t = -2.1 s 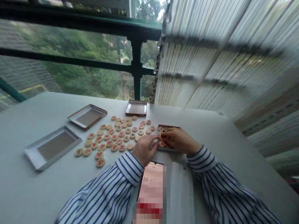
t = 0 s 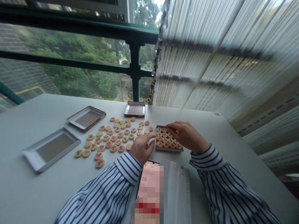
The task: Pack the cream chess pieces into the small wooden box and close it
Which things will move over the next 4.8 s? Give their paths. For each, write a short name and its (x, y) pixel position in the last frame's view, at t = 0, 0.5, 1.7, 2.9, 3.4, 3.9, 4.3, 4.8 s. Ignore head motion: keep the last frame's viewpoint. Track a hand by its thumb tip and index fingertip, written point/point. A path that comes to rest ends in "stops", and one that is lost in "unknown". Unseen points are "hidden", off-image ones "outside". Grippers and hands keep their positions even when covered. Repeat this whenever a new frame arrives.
round cream chess piece: hidden (143, 139) (143, 139) (157, 133) (161, 137) (164, 140) stops
left hand: (153, 141)/(156, 136) (139, 130)/(141, 126) (143, 138)/(146, 135) (157, 136)/(159, 129) (162, 142)/(163, 134) (165, 144)/(166, 137) (165, 146)/(166, 138) (165, 145)/(165, 140)
right hand: (168, 129)/(165, 129) (180, 140)/(175, 136) (175, 146)/(172, 142) (178, 144)/(174, 142) (177, 145)/(174, 142) (168, 143)/(166, 139) (170, 143)/(166, 140) (170, 145)/(167, 140)

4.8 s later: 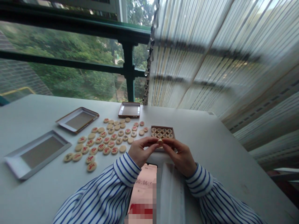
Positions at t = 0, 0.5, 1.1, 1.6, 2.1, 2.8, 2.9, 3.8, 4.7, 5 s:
round cream chess piece: (160, 142) (160, 143) (159, 144) (160, 144) (160, 144) (160, 145) (160, 145) (159, 146) (163, 134) (161, 137)
left hand: (159, 145)/(159, 140) (158, 144)/(159, 139) (158, 142)/(158, 140) (159, 144)/(160, 140) (159, 144)/(159, 139) (158, 143)/(160, 140) (158, 143)/(160, 140) (158, 144)/(159, 142) (154, 148)/(156, 139) (152, 148)/(156, 140)
right hand: (164, 145)/(161, 141) (164, 146)/(161, 142) (162, 149)/(160, 141) (162, 149)/(159, 141) (162, 149)/(160, 142) (162, 150)/(160, 142) (162, 150)/(160, 142) (161, 151)/(158, 142) (164, 135)/(163, 134) (162, 137)/(162, 137)

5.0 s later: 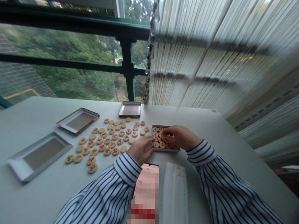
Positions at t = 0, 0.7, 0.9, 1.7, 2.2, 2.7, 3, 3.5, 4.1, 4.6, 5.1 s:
left hand: (153, 148)/(157, 140) (153, 147)/(156, 140) (153, 147)/(156, 140) (153, 147)/(156, 140) (153, 147)/(156, 140) (153, 147)/(156, 140) (153, 147)/(156, 141) (153, 148)/(157, 140) (153, 147)/(156, 139) (140, 131)/(139, 123) (128, 112)/(129, 107)
right hand: (164, 137)/(164, 137) (162, 139)/(163, 139) (162, 139)/(163, 139) (164, 139)/(162, 139) (164, 140)/(162, 139) (164, 140)/(162, 139) (163, 139)/(163, 140) (160, 139)/(157, 137) (160, 136)/(157, 134) (163, 131)/(160, 131) (162, 125)/(159, 123)

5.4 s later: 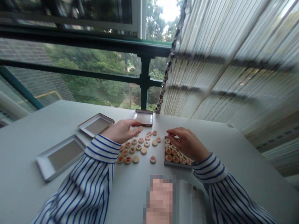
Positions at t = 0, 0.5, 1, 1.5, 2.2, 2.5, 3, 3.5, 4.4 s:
round cream chess piece: (159, 139) (159, 139) (159, 139) (162, 137) (175, 141) (182, 141) (181, 139) (179, 139) (177, 142)
left hand: (141, 130)/(142, 124) (151, 139)/(154, 132) (151, 139)/(154, 131) (157, 135)/(158, 132) (177, 144)/(176, 143) (179, 141)/(177, 139) (182, 140)/(179, 138) (182, 141)/(180, 139) (181, 144)/(180, 143)
right hand: (170, 136)/(166, 133) (162, 141)/(160, 137) (159, 139)/(159, 139) (163, 138)/(163, 136) (176, 149)/(176, 143) (185, 145)/(183, 141) (186, 143)/(182, 139) (183, 143)/(179, 139) (182, 144)/(177, 142)

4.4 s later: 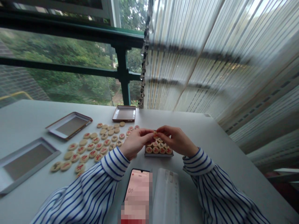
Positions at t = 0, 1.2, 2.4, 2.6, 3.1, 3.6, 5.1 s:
round cream chess piece: (156, 133) (155, 134) (155, 134) (155, 134) (156, 135) (161, 135) (161, 142)
left hand: (158, 135)/(158, 134) (158, 135)/(156, 134) (158, 135)/(157, 134) (157, 135)/(156, 134) (156, 136)/(157, 134) (153, 136)/(155, 135) (151, 141)/(153, 140)
right hand: (159, 134)/(156, 134) (159, 135)/(155, 134) (159, 136)/(155, 136) (158, 138)/(154, 136) (157, 139)/(155, 136) (162, 139)/(160, 136) (163, 144)/(163, 144)

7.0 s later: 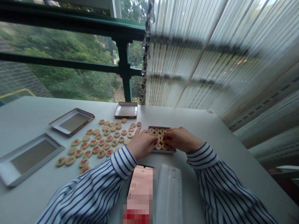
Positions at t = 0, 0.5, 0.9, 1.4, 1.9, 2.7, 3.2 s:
left hand: (156, 142)/(160, 143) (156, 142)/(159, 144) (152, 133)/(156, 132) (135, 115)/(137, 110) (118, 115)/(118, 110) (122, 143)/(124, 139) (136, 150)/(138, 143)
right hand: (166, 140)/(165, 142) (166, 141)/(166, 142) (168, 133)/(168, 135) (170, 126)/(169, 129) (171, 124)/(168, 125) (161, 131)/(158, 130) (152, 144)/(147, 141)

